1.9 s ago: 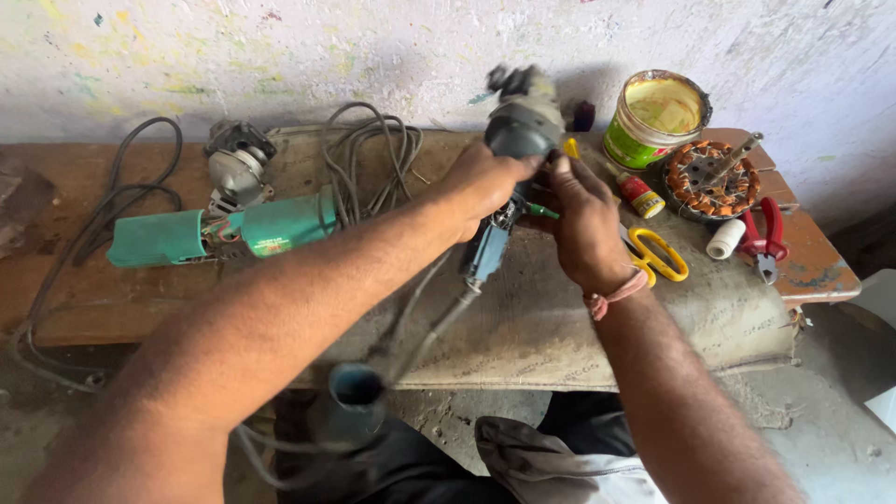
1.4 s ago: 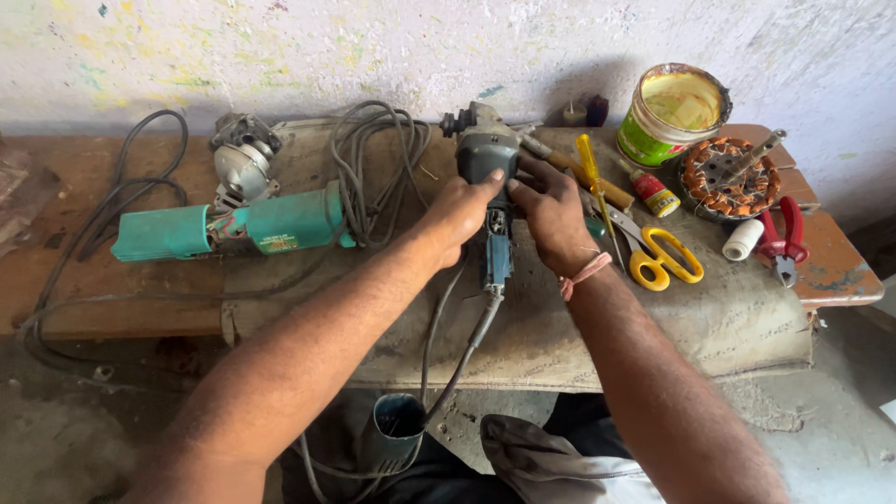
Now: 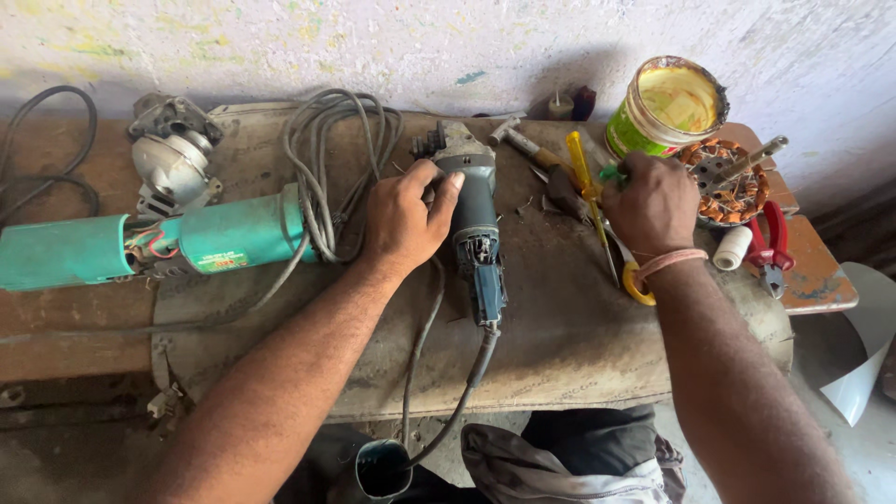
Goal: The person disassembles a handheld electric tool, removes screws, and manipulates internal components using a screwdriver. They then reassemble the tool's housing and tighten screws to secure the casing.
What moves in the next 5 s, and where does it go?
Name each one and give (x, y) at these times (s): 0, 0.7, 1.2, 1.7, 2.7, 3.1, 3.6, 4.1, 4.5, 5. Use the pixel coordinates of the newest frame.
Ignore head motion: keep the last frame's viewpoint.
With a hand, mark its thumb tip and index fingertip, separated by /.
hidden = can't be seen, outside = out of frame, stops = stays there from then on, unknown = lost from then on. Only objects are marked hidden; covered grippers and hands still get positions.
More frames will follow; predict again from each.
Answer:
green-handled screwdriver: (610, 175) (635, 189) stops
small carbon brush: hidden hidden (527, 179) (523, 182) (519, 171) (514, 174) (496, 165) stops
flat dark metal file: (564, 196) (564, 196) (564, 196) (564, 196) (564, 196) (564, 196) (564, 196) (564, 196) (557, 182) (542, 181)
left hand: (460, 176)/(440, 188) (457, 174)/(441, 184) (498, 189)/(512, 143) (517, 190)/(525, 176) (504, 174)/(512, 163) (506, 178)/(507, 166) (484, 165)/(480, 159) (487, 168)/(485, 157) (486, 172)/(490, 158) (491, 174)/(487, 161)
right hand: (613, 176)/(623, 176) (535, 219)/(527, 208) (545, 177)/(540, 175) (538, 181)/(530, 178) (543, 173)/(540, 168) (526, 186)/(529, 180) (639, 173)/(614, 168) (608, 198)/(604, 183) (577, 196)/(570, 177) (559, 161)/(557, 162)

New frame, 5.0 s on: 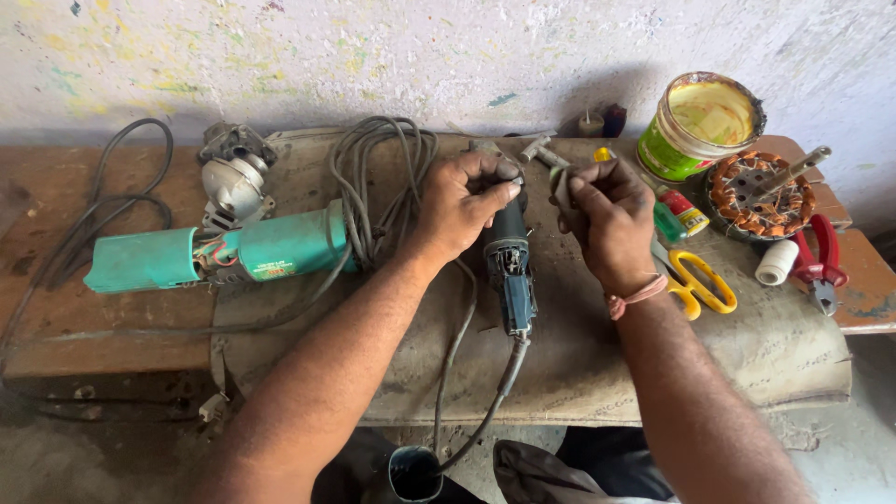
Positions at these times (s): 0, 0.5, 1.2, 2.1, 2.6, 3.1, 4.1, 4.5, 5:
flat dark metal file: (564, 196) (549, 193) (534, 180) (526, 173) (560, 193) (536, 177) (522, 178) stops
left hand: (515, 190)/(511, 178) (516, 192)/(518, 178) (522, 195)/(507, 136) (513, 201)/(504, 130) (511, 189)/(511, 173) (506, 184)/(511, 169) (503, 178)/(504, 170) stops
right hand: (580, 177)/(578, 178) (549, 184)/(562, 170) (544, 165)/(558, 153) (541, 160)/(556, 155) (568, 162)/(569, 157) (557, 193)/(555, 172) (531, 205)/(540, 180) (519, 204)/(531, 181) (518, 203)/(528, 181)

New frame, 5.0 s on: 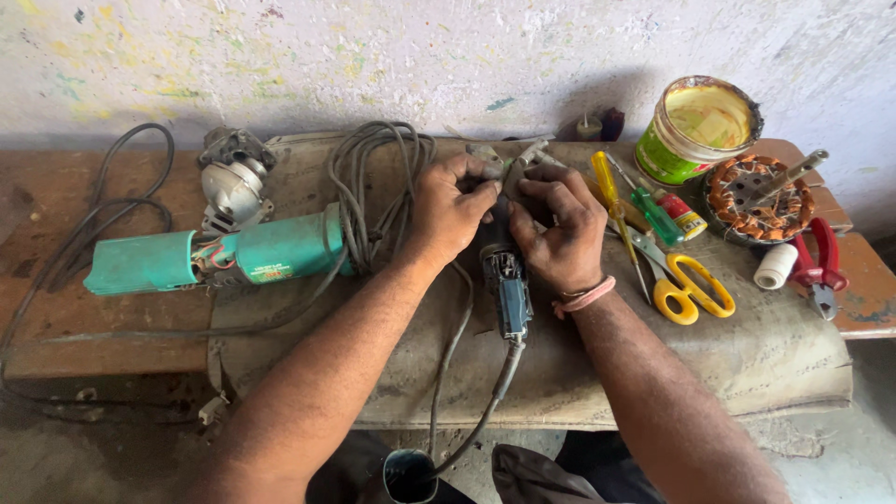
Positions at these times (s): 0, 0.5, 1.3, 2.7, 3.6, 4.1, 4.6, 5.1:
flat dark metal file: (511, 183) (512, 183) (547, 181) (517, 181) (517, 180) (521, 178) (512, 179) (536, 180)
left hand: (497, 186)/(497, 176) (496, 184)/(487, 137) (507, 194)/(498, 142) (493, 191)/(481, 134) (505, 199)/(493, 130) (499, 194)/(485, 128) (500, 194)/(488, 124) (501, 186)/(480, 124)
right hand: (513, 209)/(523, 187) (516, 210)/(523, 189) (548, 180)/(563, 163) (526, 204)/(532, 183) (527, 194)/(531, 177) (531, 194)/(536, 176) (526, 199)/(530, 182) (544, 196)/(551, 181)

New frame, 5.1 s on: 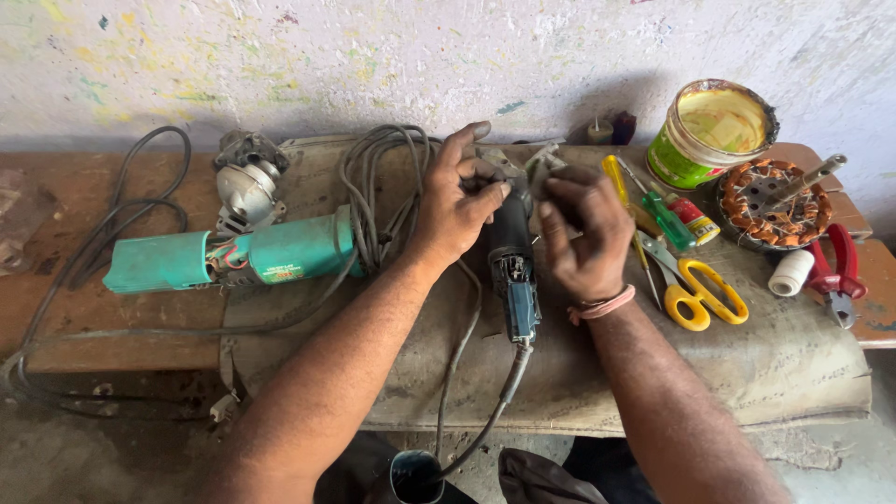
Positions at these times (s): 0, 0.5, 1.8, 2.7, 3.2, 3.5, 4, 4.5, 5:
small carbon brush: (508, 183) (509, 186) (519, 191) (510, 178) (515, 183) (490, 169) (504, 218) (514, 246) (516, 261)
flat dark metal file: (539, 183) (561, 180) (537, 181) (522, 182) (526, 181) (582, 195) (575, 198) (575, 198) hidden
left hand: (504, 189)/(483, 128) (508, 192)/(497, 124) (513, 195)/(516, 194) (506, 183)/(505, 183) (512, 189)/(511, 189) (490, 172)/(491, 173) (502, 222)/(504, 212) (510, 250)/(521, 231) (512, 266)/(519, 257)
right hand: (546, 200)/(554, 184) (576, 178)/(569, 172) (530, 201)/(532, 187) (522, 204)/(535, 180) (536, 194)/(544, 176) (603, 178)/(617, 165) (563, 189)/(569, 186) stops

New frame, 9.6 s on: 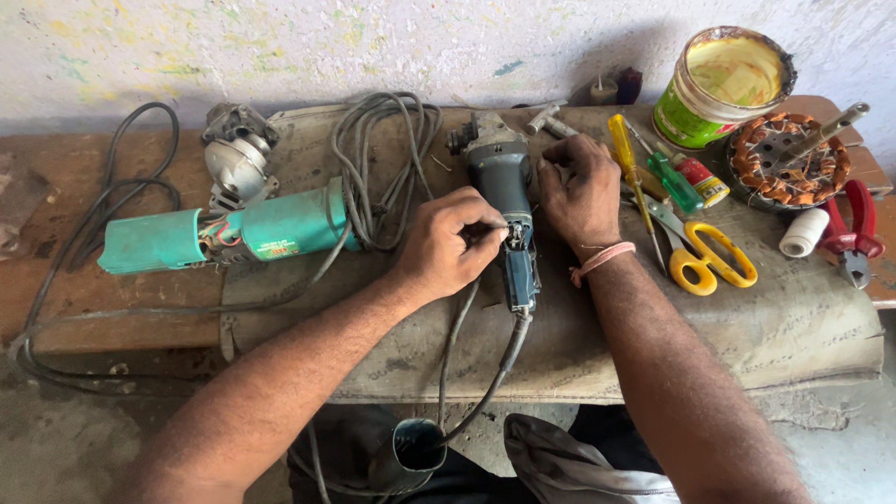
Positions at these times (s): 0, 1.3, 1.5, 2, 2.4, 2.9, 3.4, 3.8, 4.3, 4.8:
long yellow-handled screwdriver: (633, 174) (633, 174) (633, 174) (633, 174) (633, 174) (628, 176) (660, 144) (679, 199) (662, 248) (650, 262)
left hand: (500, 231)/(496, 228) (500, 239)/(500, 230) (500, 235)/(496, 227) (498, 233)/(492, 227) (495, 234)/(490, 230) (493, 239)/(490, 231) (492, 238)/(491, 230) (477, 237)/(490, 217) (500, 250)/(494, 223) (508, 254)/(497, 222)
right hand: (545, 167)/(553, 160) (602, 221)/(602, 203) (550, 216)/(551, 199) (537, 230)/(536, 208) (542, 222)/(546, 199) (637, 209)/(655, 197) (665, 184)/(682, 164) (602, 200)/(606, 196) (581, 242)/(594, 232) (566, 246)/(584, 247)

